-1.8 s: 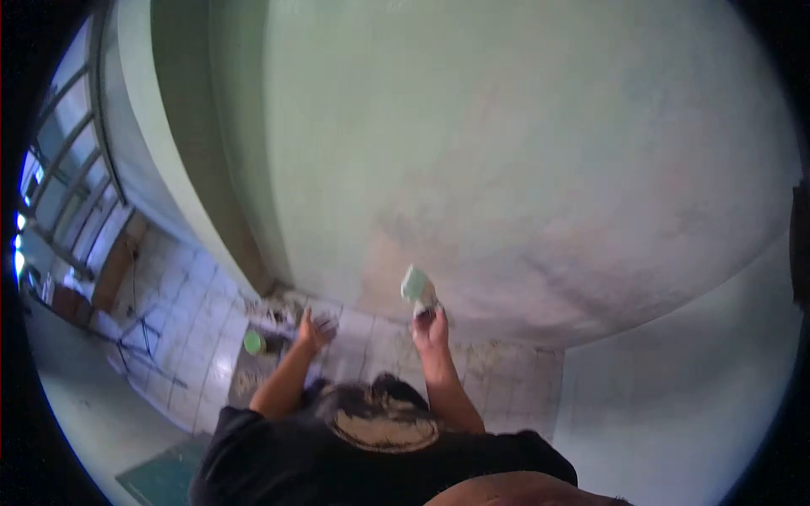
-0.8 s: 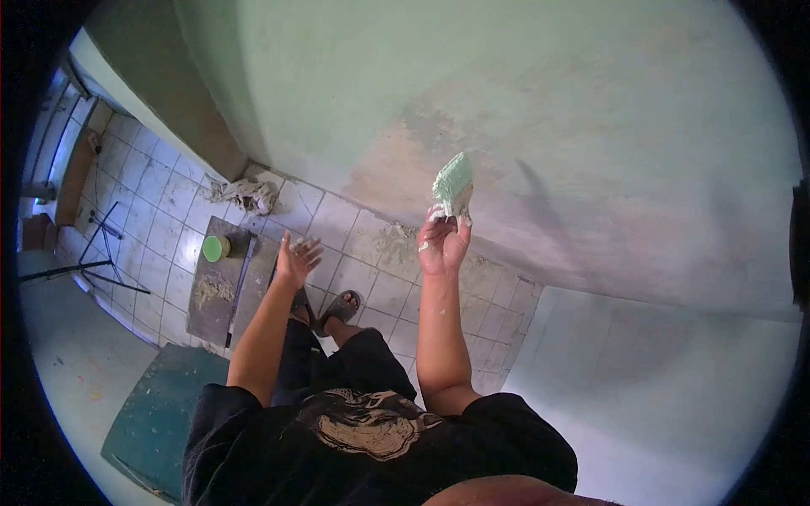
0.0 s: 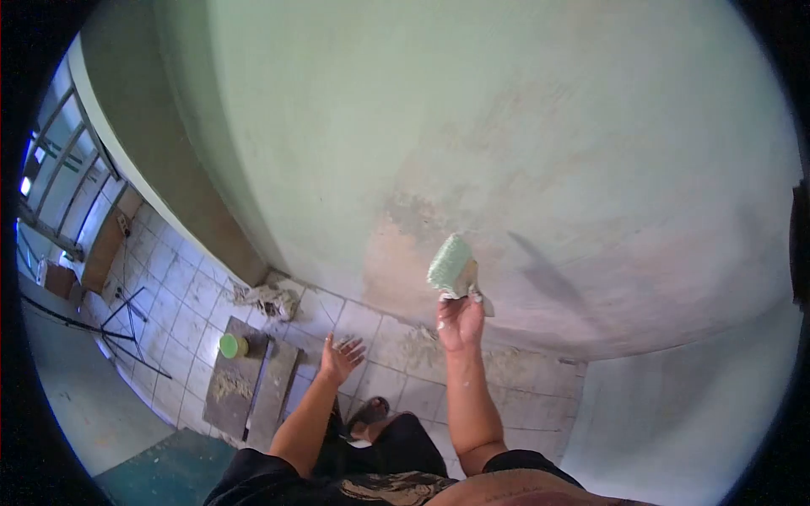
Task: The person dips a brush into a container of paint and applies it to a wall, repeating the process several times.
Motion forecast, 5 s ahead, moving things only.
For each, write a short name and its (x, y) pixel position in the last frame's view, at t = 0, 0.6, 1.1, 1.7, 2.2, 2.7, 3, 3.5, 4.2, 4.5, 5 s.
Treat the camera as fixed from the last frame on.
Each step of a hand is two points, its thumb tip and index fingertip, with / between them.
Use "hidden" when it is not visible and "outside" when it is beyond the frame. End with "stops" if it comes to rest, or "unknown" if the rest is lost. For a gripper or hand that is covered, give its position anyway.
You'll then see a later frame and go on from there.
wide paintbrush with pale green bristles: (462, 276) (465, 247) (439, 196) (408, 253) (477, 122) (390, 271) (396, 249) (382, 271) (395, 198) (369, 292) (379, 236)
left hand: (329, 333)/(350, 336) (315, 298)/(326, 293) (321, 303)/(327, 300) (318, 303)/(325, 298) (318, 304)/(325, 300) (313, 299)/(321, 295) stops
right hand: (476, 286)/(464, 272) (470, 268)/(488, 249) (454, 205)/(441, 196) (419, 259)/(411, 252) (476, 135)/(498, 113) (403, 276)/(396, 270) (397, 255)/(404, 241) (388, 276)/(382, 270) (403, 210)/(397, 198) (380, 292)/(374, 286) (384, 245)/(381, 236)

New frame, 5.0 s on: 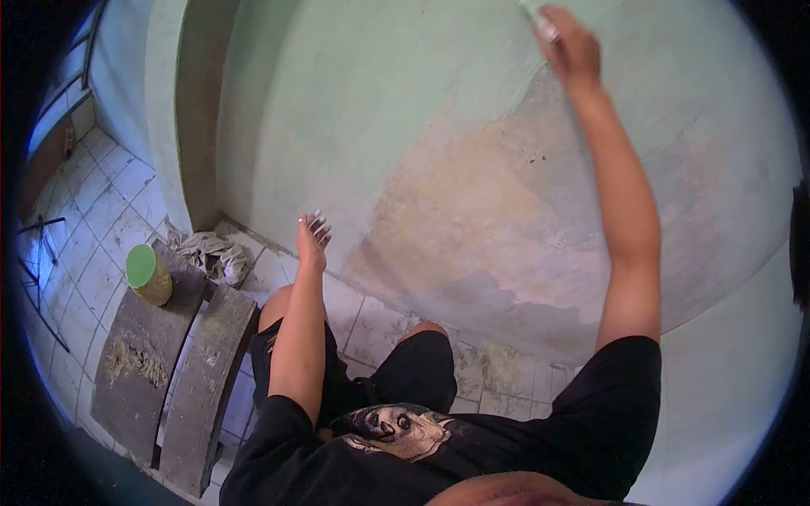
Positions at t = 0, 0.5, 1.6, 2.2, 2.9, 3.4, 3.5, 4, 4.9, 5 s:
wide paintbrush with pale green bristles: (537, 16) (445, 137) (461, 99) (412, 160) (375, 203) (396, 167) (380, 192) (503, 63) (576, 9) (531, 59)
right hand: (535, 32)/(535, 21) (455, 142)/(452, 126) (463, 118)/(461, 104) (416, 175)/(416, 166) (386, 219)/(380, 204) (398, 189)/(394, 174) (389, 204)/(384, 190) (487, 70)/(491, 64) (576, 25)/(578, 11) (534, 78)/(531, 61)

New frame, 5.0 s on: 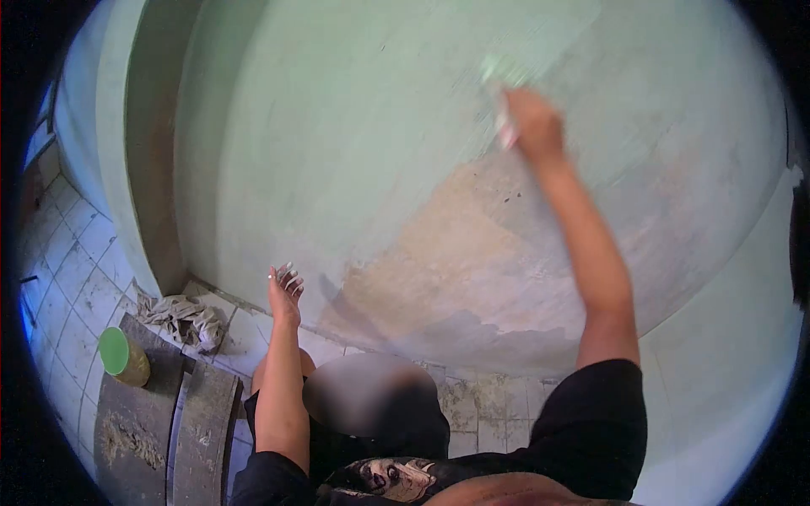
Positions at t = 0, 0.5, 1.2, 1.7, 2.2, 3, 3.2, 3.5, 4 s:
wide paintbrush with pale green bristles: (504, 94) (566, 31) (524, 121) (544, 74) (496, 136) (428, 173) (581, 43) (426, 171) (489, 89)
right hand: (508, 115)/(504, 96) (557, 29)/(568, 30) (532, 118)/(539, 105) (547, 88)/(544, 69) (501, 144)/(505, 131) (423, 177)/(438, 168) (531, 44)/(536, 50) (429, 180)/(427, 169) (480, 95)/(499, 100)

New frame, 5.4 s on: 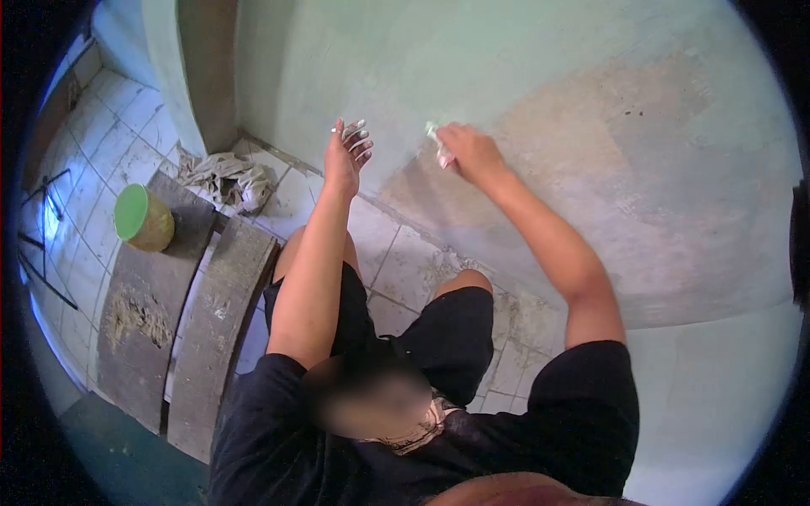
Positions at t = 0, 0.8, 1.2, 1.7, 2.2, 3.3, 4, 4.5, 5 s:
wide paintbrush with pale green bristles: (438, 140) (424, 140) (705, 1) (594, 12) hidden hidden hidden hidden hidden
left hand: (339, 121)/(361, 126) (339, 122)/(352, 115) (327, 124)/(337, 114) (352, 139)/(327, 132) (478, 113)/(389, 112) unknown
right hand: (453, 143)/(446, 127) (437, 143)/(431, 134) unknown

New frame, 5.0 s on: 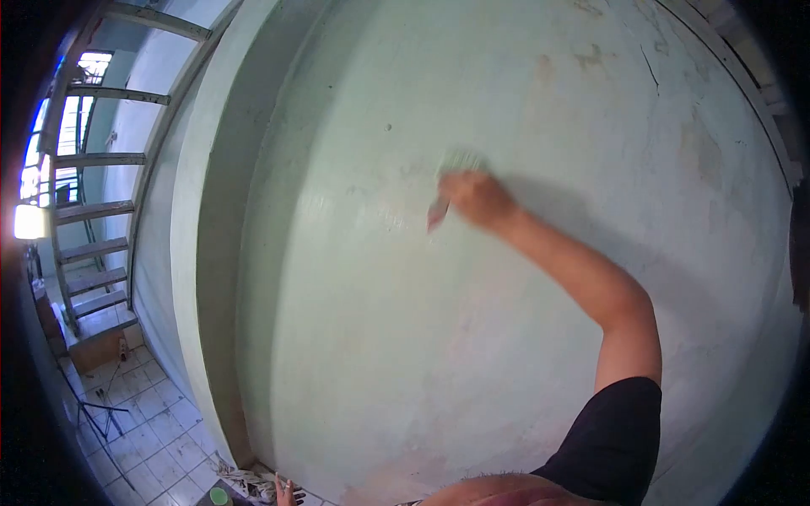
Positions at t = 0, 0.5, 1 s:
wide paintbrush with pale green bristles: (453, 183) (491, 69) (498, 44)
left hand: (289, 483)/(278, 475) (273, 477)/(262, 471) (273, 472)/(261, 465)
right hand: (454, 193)/(450, 189) (487, 65)/(496, 60) (500, 54)/(499, 43)

